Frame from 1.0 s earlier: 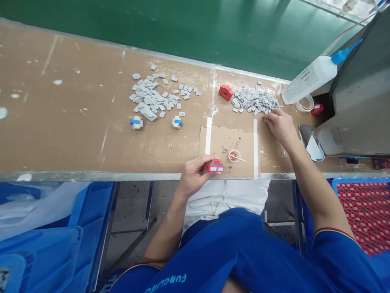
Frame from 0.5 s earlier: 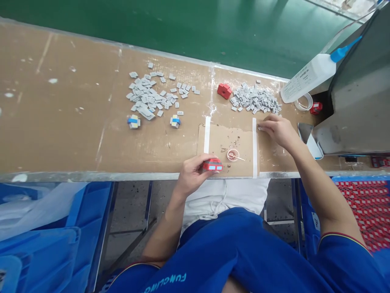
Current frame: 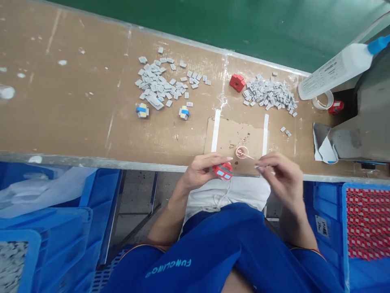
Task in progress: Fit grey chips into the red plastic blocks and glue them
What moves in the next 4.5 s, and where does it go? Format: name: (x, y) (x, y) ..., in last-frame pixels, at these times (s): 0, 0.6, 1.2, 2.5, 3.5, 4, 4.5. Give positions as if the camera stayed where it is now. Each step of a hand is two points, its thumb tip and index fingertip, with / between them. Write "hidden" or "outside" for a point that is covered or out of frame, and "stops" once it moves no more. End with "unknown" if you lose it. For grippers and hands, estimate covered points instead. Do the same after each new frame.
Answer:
small grey chip: (257, 167) (229, 171) (228, 170) hidden hidden hidden hidden
right hand: (258, 164)/(256, 165) (232, 170)/(230, 172) (230, 171)/(231, 182) (227, 170)/(223, 170) (228, 170)/(224, 172) (228, 173)/(228, 182) (227, 174)/(228, 184)

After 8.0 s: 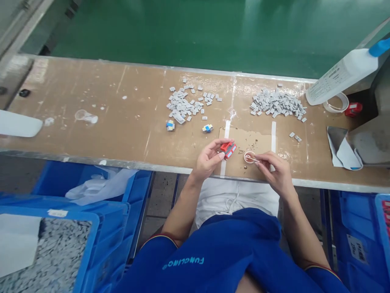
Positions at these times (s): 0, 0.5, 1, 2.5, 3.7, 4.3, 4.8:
red plastic block with grey inserts: (229, 149) (228, 155) (229, 160) (231, 165) (230, 164) stops
white glue bottle with blue nozzle: (344, 75) (344, 75) (344, 75) (344, 75) (339, 78) outside outside
left hand: (227, 154)/(229, 141) (223, 158)/(230, 151) (235, 167)/(233, 157) (235, 169)/(236, 160) (233, 168)/(233, 159) (231, 166)/(230, 155) (233, 166)/(227, 156)
right hand: (256, 163)/(253, 159) (257, 152)/(255, 154) (263, 152)/(266, 155) (257, 162)/(257, 151) (336, 74)/(368, 55) outside outside

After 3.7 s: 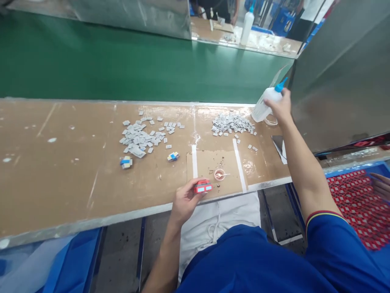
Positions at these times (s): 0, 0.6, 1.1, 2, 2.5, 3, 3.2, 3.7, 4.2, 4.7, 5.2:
red plastic block with grey inserts: (203, 187) (200, 185) (199, 186) (204, 189) (204, 187) (207, 186) (206, 187) (204, 189) (206, 190) (212, 192) (213, 193)
white glue bottle with blue nozzle: (268, 103) (379, 175) (365, 157) hidden hidden hidden hidden hidden hidden hidden hidden
small grey chip: hidden hidden hidden hidden hidden hidden hidden hidden (243, 158) (219, 189) (218, 190)
left hand: (207, 190)/(206, 181) (205, 188)/(202, 178) (207, 188)/(200, 179) (208, 193)/(207, 179) (209, 193)/(207, 179) (210, 192)/(207, 180) (209, 192)/(206, 180) (208, 195)/(207, 178) (209, 197)/(207, 181) (217, 197)/(217, 181) (216, 196)/(218, 183)
right hand: (266, 100)/(278, 88) (359, 171)/(374, 170) (358, 152)/(383, 155) (241, 137)/(238, 137) (238, 140)/(235, 136) (247, 151)/(243, 147) (243, 144)/(239, 139) (243, 138)/(239, 138) (246, 160)/(244, 158) (221, 190)/(220, 191) (220, 189)/(219, 193)

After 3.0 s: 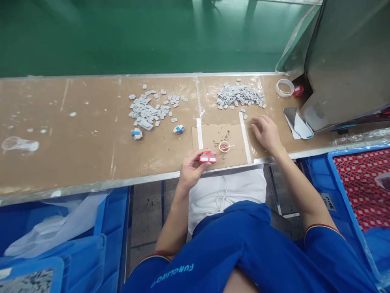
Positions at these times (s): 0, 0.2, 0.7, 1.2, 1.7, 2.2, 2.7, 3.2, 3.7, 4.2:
red plastic block with grey inserts: (208, 157) (207, 159) (205, 160) (206, 160) (213, 162) (213, 162) (213, 163) (214, 162) (216, 165) (217, 164)
small grey chip: hidden hidden hidden (246, 132) (218, 158) (218, 159) (218, 159) hidden hidden hidden
left hand: (210, 162)/(208, 152) (210, 162)/(207, 152) (208, 165)/(208, 150) (209, 166)/(208, 152) (217, 166)/(217, 153) (216, 165)/(218, 154) (217, 165)/(219, 157) (219, 171)/(219, 155) (218, 171)/(223, 160) (219, 172)/(224, 158)
right hand: (250, 124)/(247, 120) (246, 117)/(242, 113) (246, 110)/(242, 112) (249, 134)/(247, 133) (220, 159)/(219, 159) (220, 159)/(219, 162) (222, 163)/(214, 166) (224, 164)/(218, 165) (222, 167)/(221, 171) (223, 169)/(223, 172)

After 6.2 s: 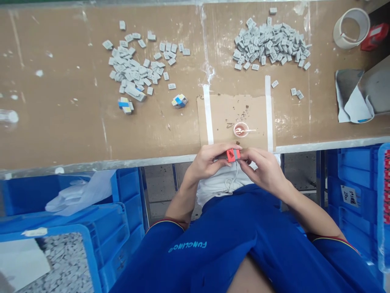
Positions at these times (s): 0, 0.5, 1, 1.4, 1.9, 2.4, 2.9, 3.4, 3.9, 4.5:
red plastic block with grey inserts: (233, 155) (232, 158) (230, 163) (237, 174) (363, 199) outside outside outside outside outside
left hand: (235, 166)/(242, 149) (234, 165)/(242, 152) (231, 171)/(239, 156) (237, 183)/(237, 164) (337, 204)/(362, 190) outside outside outside outside outside
right hand: (240, 161)/(240, 165) (239, 163)/(242, 170) (238, 169)/(238, 169) (242, 184)/(241, 181) (375, 223)/(370, 215) outside outside outside outside outside

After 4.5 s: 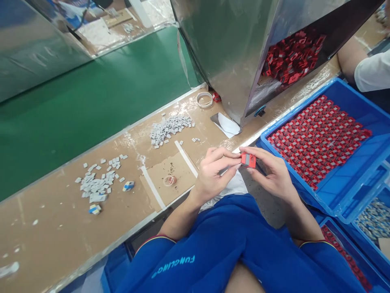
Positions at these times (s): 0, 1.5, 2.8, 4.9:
red plastic block with grey inserts: (249, 160) (240, 164) (248, 155) hidden
left hand: (239, 164)/(244, 162) (247, 176)/(247, 152) (253, 166)/(251, 143) (202, 167)/(203, 162)
right hand: (247, 169)/(241, 151) (250, 167)/(243, 164) (256, 160)/(256, 161) unknown

